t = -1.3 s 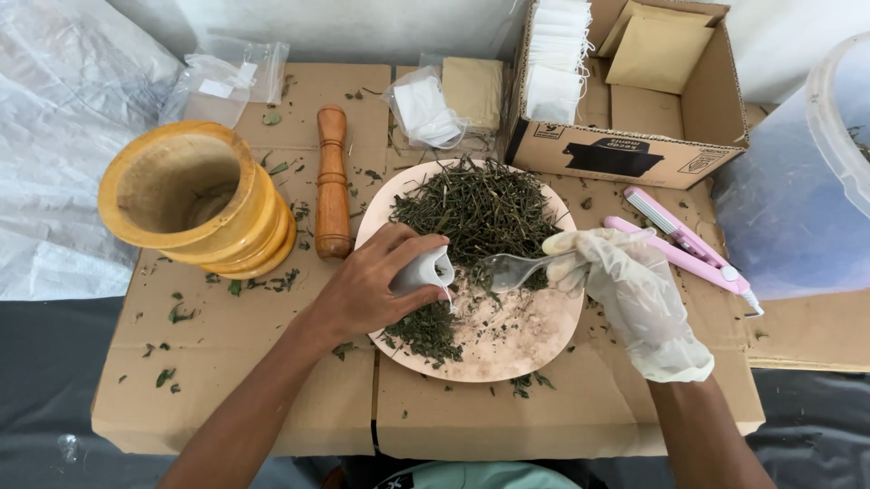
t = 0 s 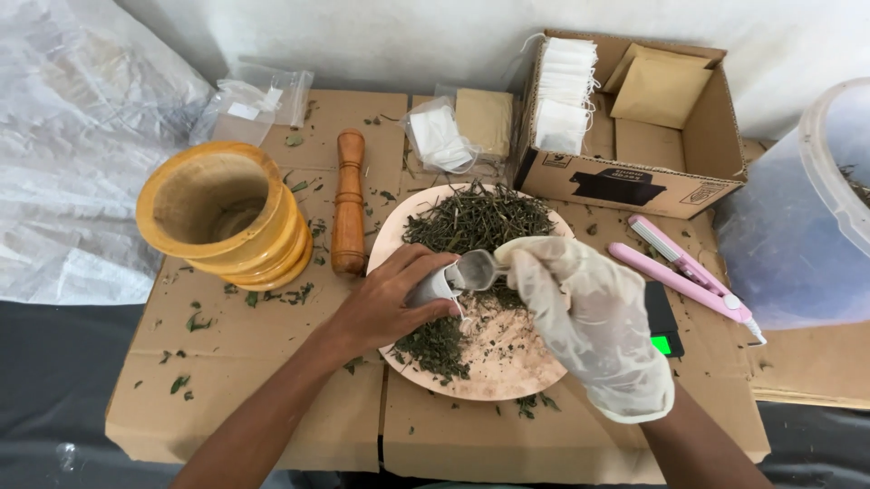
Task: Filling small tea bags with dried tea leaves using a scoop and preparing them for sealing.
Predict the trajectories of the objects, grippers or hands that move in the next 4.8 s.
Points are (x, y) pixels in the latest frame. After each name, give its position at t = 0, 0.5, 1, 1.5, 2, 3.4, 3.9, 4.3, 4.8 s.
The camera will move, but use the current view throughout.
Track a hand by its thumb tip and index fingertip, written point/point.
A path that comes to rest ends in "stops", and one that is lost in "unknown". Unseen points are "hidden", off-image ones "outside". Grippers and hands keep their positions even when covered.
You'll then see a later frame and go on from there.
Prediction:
white tea bag: (435, 285) (438, 282) (435, 286) (435, 284) (426, 275) (478, 267) (492, 268) stops
clear plastic scoop: (480, 270) (490, 275) (479, 277) (487, 276) (484, 324) stops
left hand: (454, 308)/(457, 258) (452, 306)/(454, 254) (452, 309)/(455, 257) (445, 297)/(453, 253) (445, 283)/(442, 256) (457, 251)/(462, 249) (468, 260)/(472, 257) (473, 265)/(472, 267) (477, 278)/(471, 261)
right hand: (526, 252)/(504, 256) (544, 251)/(521, 253) (525, 260)/(505, 255) (555, 256)/(539, 251) (541, 335)/(533, 314) (491, 255)/(496, 234) (461, 291)/(464, 257) (468, 291)/(466, 265) (495, 281)/(483, 262)

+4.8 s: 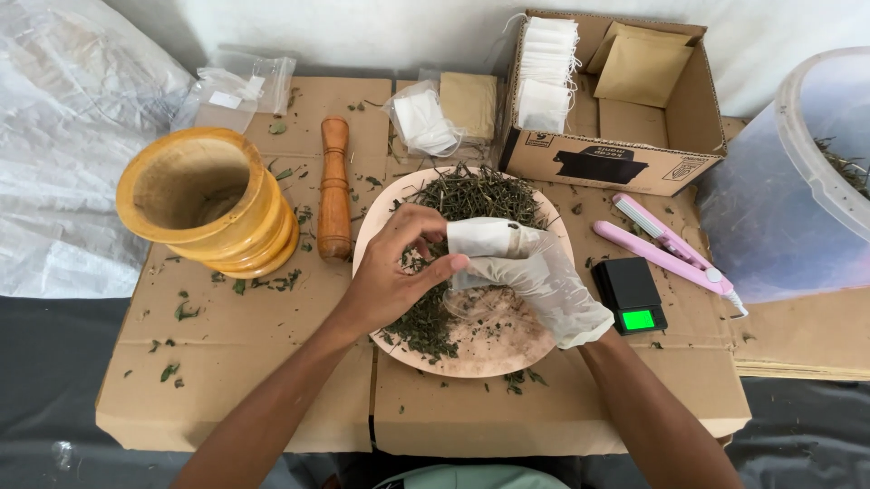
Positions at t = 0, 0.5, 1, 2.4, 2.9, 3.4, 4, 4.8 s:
white tea bag: (474, 249) (468, 254) (470, 258) (472, 277) (468, 265) (474, 258) (472, 254) (467, 261)
left hand: (460, 259)/(454, 244) (457, 254)/(450, 254) (452, 254)/(451, 255) (460, 262)/(457, 259) (454, 257)/(451, 263) (466, 271)/(449, 275) (469, 276)/(455, 270) (462, 268)/(446, 274)
right hand: (479, 263)/(468, 246) (460, 283)/(448, 264) (458, 295)/(455, 257) (476, 269)/(474, 243) (473, 250)/(471, 228) (474, 262)/(470, 225) (489, 253)/(474, 238) (479, 253)/(470, 230)

